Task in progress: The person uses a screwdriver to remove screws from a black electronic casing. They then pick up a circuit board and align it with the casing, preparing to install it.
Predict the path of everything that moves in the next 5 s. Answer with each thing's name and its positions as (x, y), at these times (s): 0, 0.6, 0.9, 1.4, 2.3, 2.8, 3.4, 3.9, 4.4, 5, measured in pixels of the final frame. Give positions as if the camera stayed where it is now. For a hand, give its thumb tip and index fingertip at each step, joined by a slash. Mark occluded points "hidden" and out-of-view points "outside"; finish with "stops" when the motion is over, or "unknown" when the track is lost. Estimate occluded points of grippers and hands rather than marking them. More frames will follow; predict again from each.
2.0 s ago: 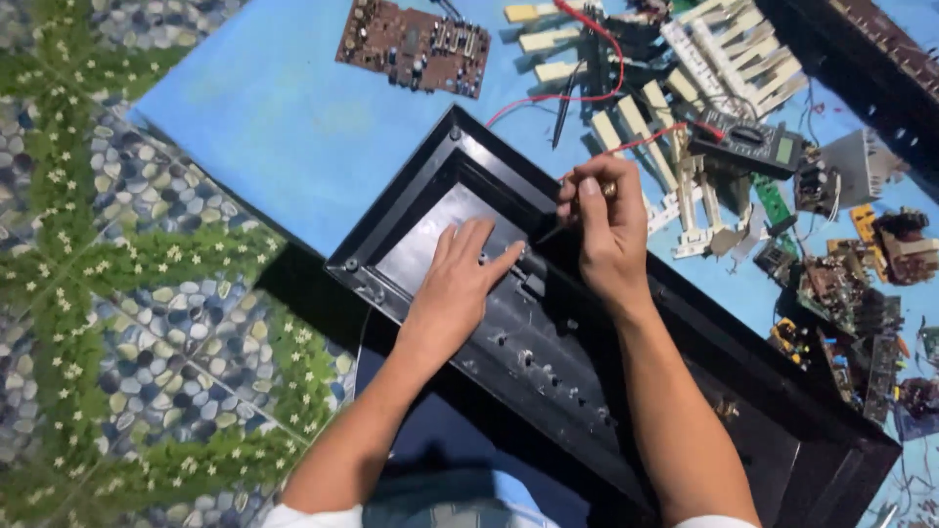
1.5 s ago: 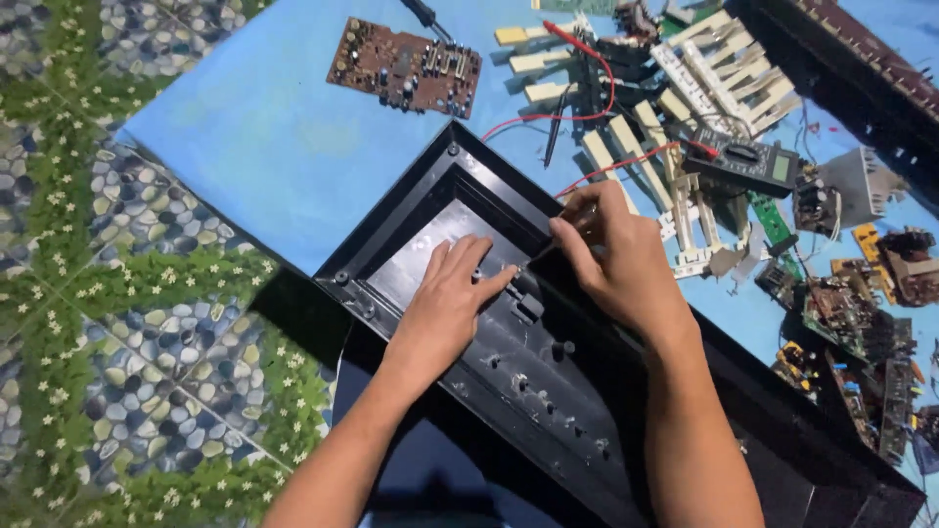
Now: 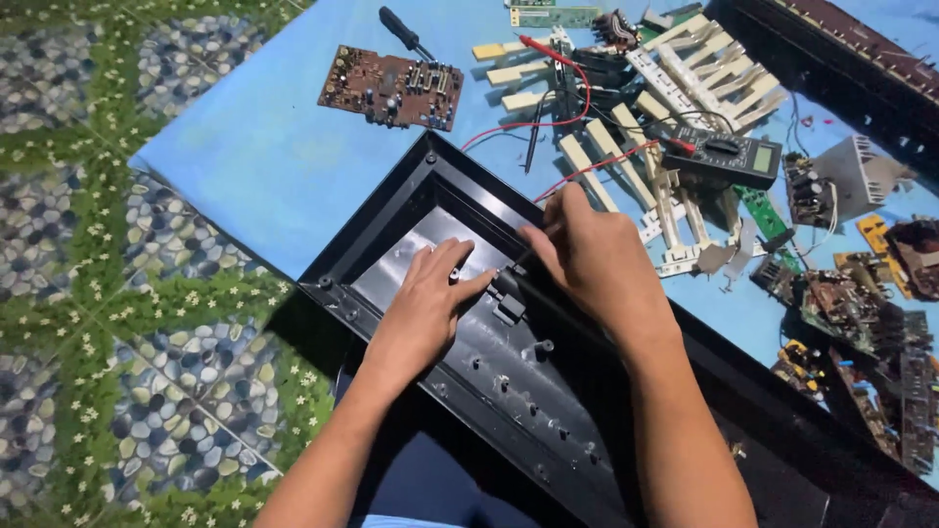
black plastic keyboard casing: (599, 399) (595, 400) (595, 399) (595, 397) (598, 397) (600, 394) (596, 391) (596, 385) (593, 384) (598, 378)
left hand: (455, 287)/(498, 273) (455, 289)/(498, 274) (456, 290)/(484, 260) (462, 281)/(470, 242) (460, 283)/(470, 248) (443, 301)/(445, 246) (429, 302)/(442, 280) (425, 306)/(436, 301) (420, 313)/(429, 314) (425, 311)/(431, 311)

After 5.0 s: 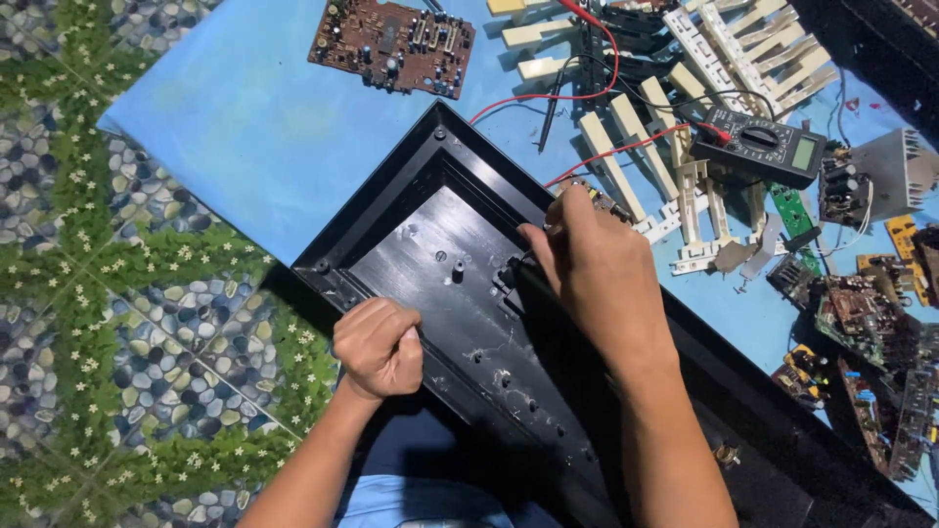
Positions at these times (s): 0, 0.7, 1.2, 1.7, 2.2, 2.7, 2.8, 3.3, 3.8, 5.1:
black plastic keyboard casing: (599, 400) (610, 398) (606, 410) (615, 413) (604, 440) (612, 438) (610, 438) (611, 427) (606, 377) (606, 377)
left hand: (413, 327)/(420, 326) (414, 337)/(425, 339) (419, 348)/(426, 346) (426, 339)/(432, 347) (416, 361)/(426, 365) (405, 349)/(415, 347) (404, 349)/(415, 346) (481, 184)/(478, 169) (539, 129)/(512, 132) (536, 128)/(511, 130)
right hand: (528, 232)/(562, 218) (539, 254)/(529, 226) (543, 241)/(545, 230) (531, 252)/(544, 216) (534, 254)/(559, 232) (535, 215)/(575, 201) (547, 206)/(577, 201) (544, 230)/(584, 213) (555, 228)/(590, 215) (567, 232)/(591, 214)

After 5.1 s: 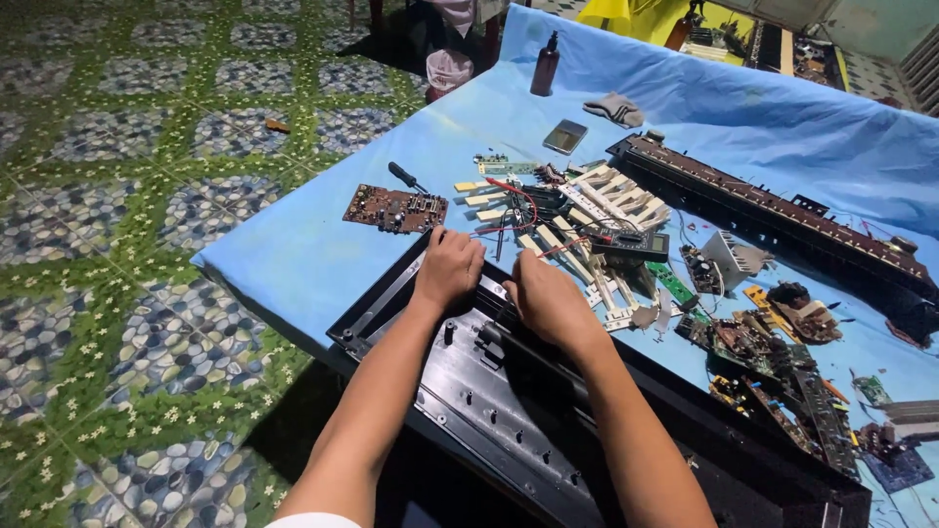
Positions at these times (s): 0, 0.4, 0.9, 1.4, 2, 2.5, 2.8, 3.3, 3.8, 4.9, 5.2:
right hand: (511, 289)/(523, 280) (510, 288)/(524, 275) (509, 292)/(514, 272) (506, 296)/(512, 274) (513, 319)/(500, 301) (503, 315)/(499, 318) (507, 311)/(499, 304) (665, 324)/(665, 317) (683, 276)/(687, 271) (488, 294)/(480, 287) (489, 294)/(485, 287)

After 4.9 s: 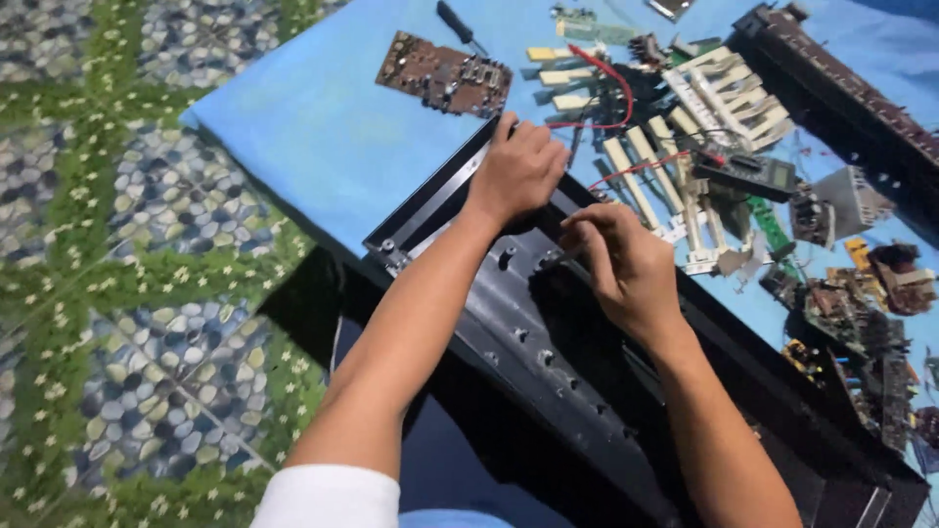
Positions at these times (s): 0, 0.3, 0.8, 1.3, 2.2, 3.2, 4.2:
right hand: (581, 225)/(572, 215) (584, 226)/(579, 216) (572, 240)/(594, 229) (573, 241)/(596, 231) (569, 245)/(590, 238) (558, 252)/(576, 224) (564, 239)/(590, 227)

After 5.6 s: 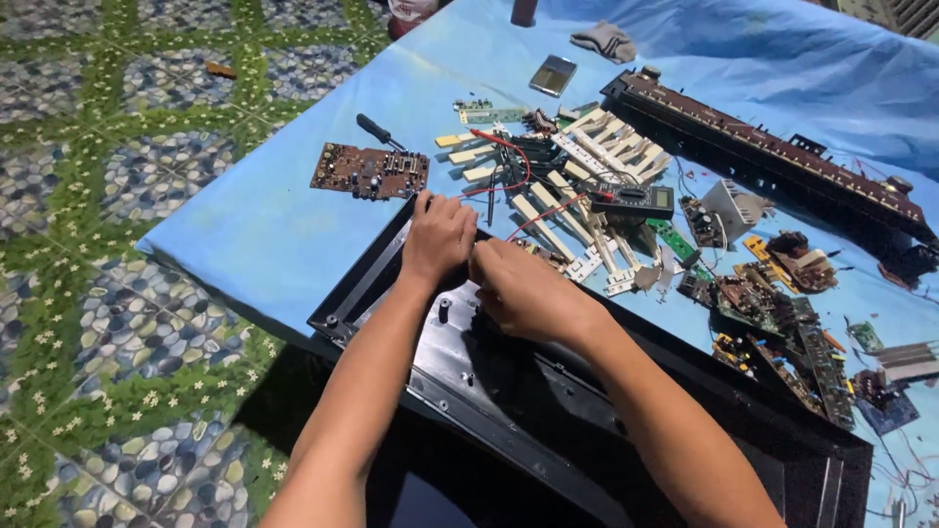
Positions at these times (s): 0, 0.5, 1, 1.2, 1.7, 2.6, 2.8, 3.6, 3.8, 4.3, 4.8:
right hand: (479, 299)/(486, 273) (478, 280)/(497, 261) (494, 284)/(502, 268) (486, 294)/(493, 273) (482, 280)/(499, 263) (490, 291)/(496, 267) (486, 280)/(501, 262) (493, 285)/(493, 266) (490, 290)/(494, 263) (488, 293)/(487, 267) (496, 296)/(482, 273)

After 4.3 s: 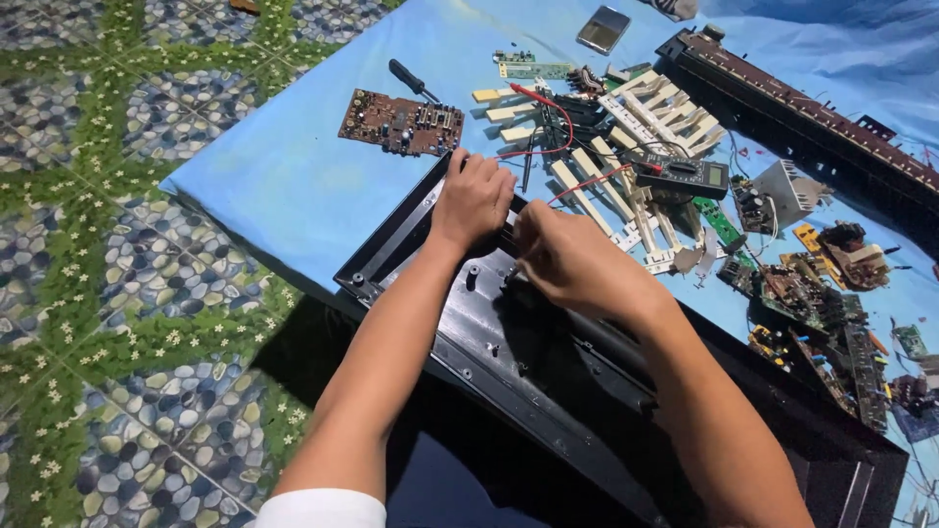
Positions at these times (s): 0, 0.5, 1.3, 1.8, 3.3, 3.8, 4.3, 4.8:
long black tubular plastic cover: (609, 342) (609, 342) (609, 342) (609, 342) (816, 265) (862, 325) (861, 332) (855, 323)
left hand: (517, 175)/(497, 184) (515, 176)/(496, 186) (522, 178)/(502, 185) (523, 179)/(501, 188) (515, 180)/(504, 186) (514, 181)/(502, 189) (493, 169)/(484, 150) (323, 105)/(283, 117)
right hand: (527, 267)/(528, 240) (533, 271)/(520, 246) (524, 277)/(521, 271) (700, 280)/(702, 278) (823, 288)/(846, 275) (874, 338)/(895, 350) (859, 323)/(871, 323) (821, 341)/(831, 338)

